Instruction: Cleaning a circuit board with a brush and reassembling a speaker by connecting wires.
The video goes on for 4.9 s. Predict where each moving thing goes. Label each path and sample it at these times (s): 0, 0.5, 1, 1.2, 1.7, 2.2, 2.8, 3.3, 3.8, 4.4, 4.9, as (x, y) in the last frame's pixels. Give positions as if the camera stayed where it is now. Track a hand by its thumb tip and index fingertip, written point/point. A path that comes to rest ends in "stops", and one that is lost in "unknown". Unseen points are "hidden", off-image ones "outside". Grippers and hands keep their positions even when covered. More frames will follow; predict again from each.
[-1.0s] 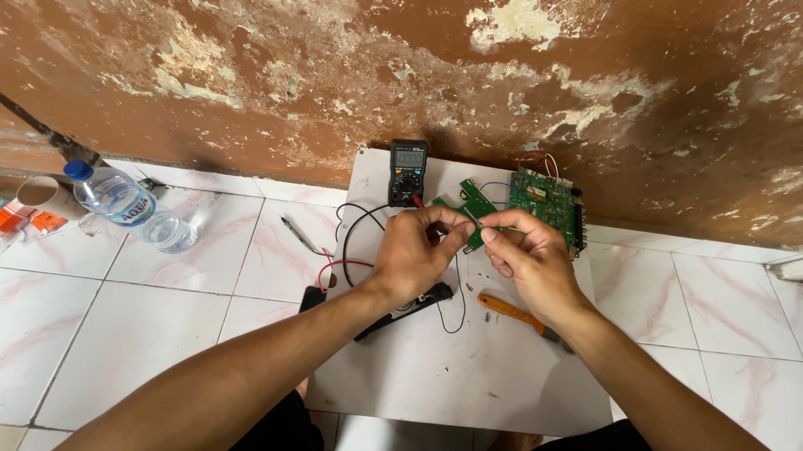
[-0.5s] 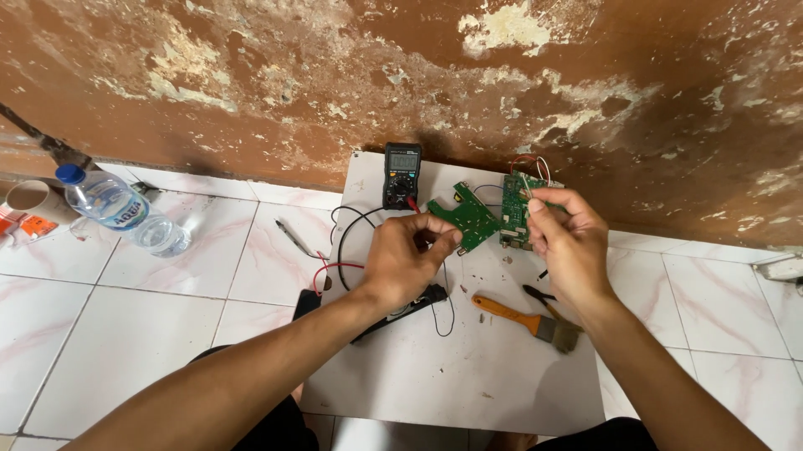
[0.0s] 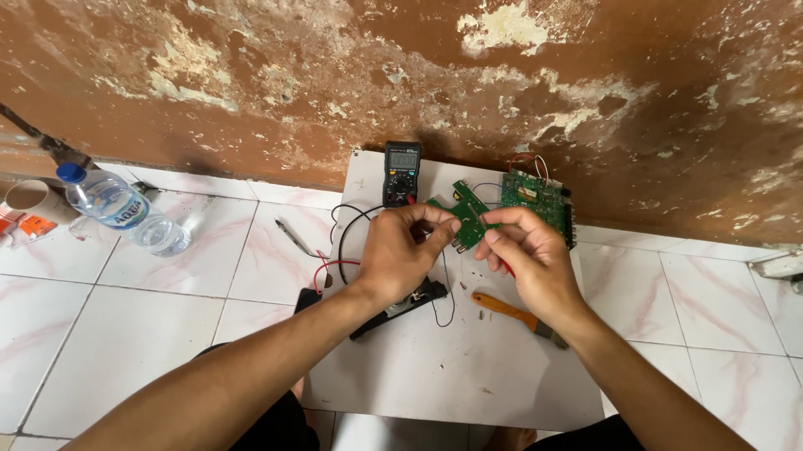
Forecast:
thin black wire: (452, 296) (453, 297) (458, 298) (464, 298) (462, 300) (461, 296) (461, 299) (465, 299) stops
small red-handled metal tool: (497, 248) (482, 246) (478, 237) (475, 234) (525, 194) (517, 228) (514, 230) (509, 231) stops
left hand: (451, 229)/(454, 227) (456, 232)/(459, 229) (457, 232)/(461, 231) (458, 231)/(461, 232) (465, 245)/(469, 244) (462, 236)/(467, 232) (462, 239)/(466, 234) (466, 236)/(467, 231) (475, 245)/(468, 234) (472, 249)/(466, 235) (474, 253)/(468, 238)
right hand: (492, 235)/(483, 218) (481, 235)/(469, 222) (476, 233)/(468, 224) (471, 230)/(463, 223) (524, 193)/(520, 184) (496, 227)/(488, 220) (498, 226)/(489, 228) (493, 232)/(484, 231) (482, 241)/(474, 227) (485, 240)/(482, 236) (486, 239)/(481, 239)

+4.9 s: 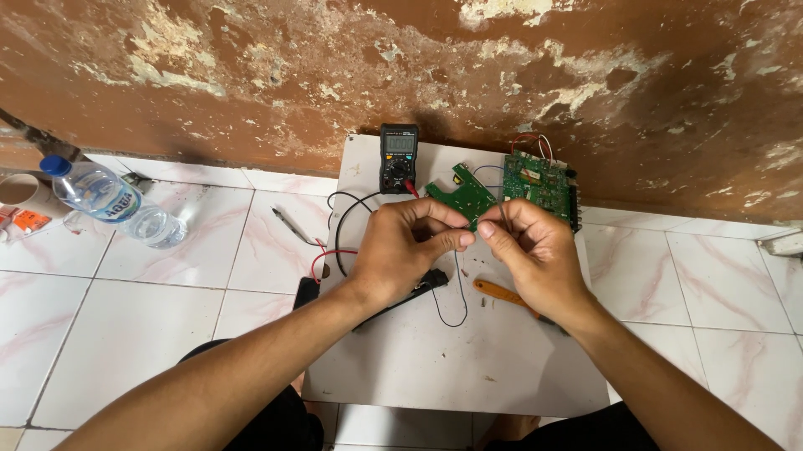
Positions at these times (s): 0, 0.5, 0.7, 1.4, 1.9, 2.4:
thin black wire: (464, 294) (458, 294) (459, 297) (459, 299) (485, 275) (501, 247)
small red-handled metal tool: (508, 224) (510, 220) (512, 218) (505, 214) (560, 204) (628, 232)
left hand: (471, 242)/(465, 227) (469, 237)/(462, 225) (470, 241)/(464, 227) (472, 248)/(467, 235) (469, 213)/(469, 204) (474, 199)/(462, 183)
right hand: (484, 227)/(479, 227) (493, 218)/(482, 220) (495, 219)/(484, 213) (492, 219)/(479, 212) (536, 202)/(525, 182) (608, 248)/(592, 212)

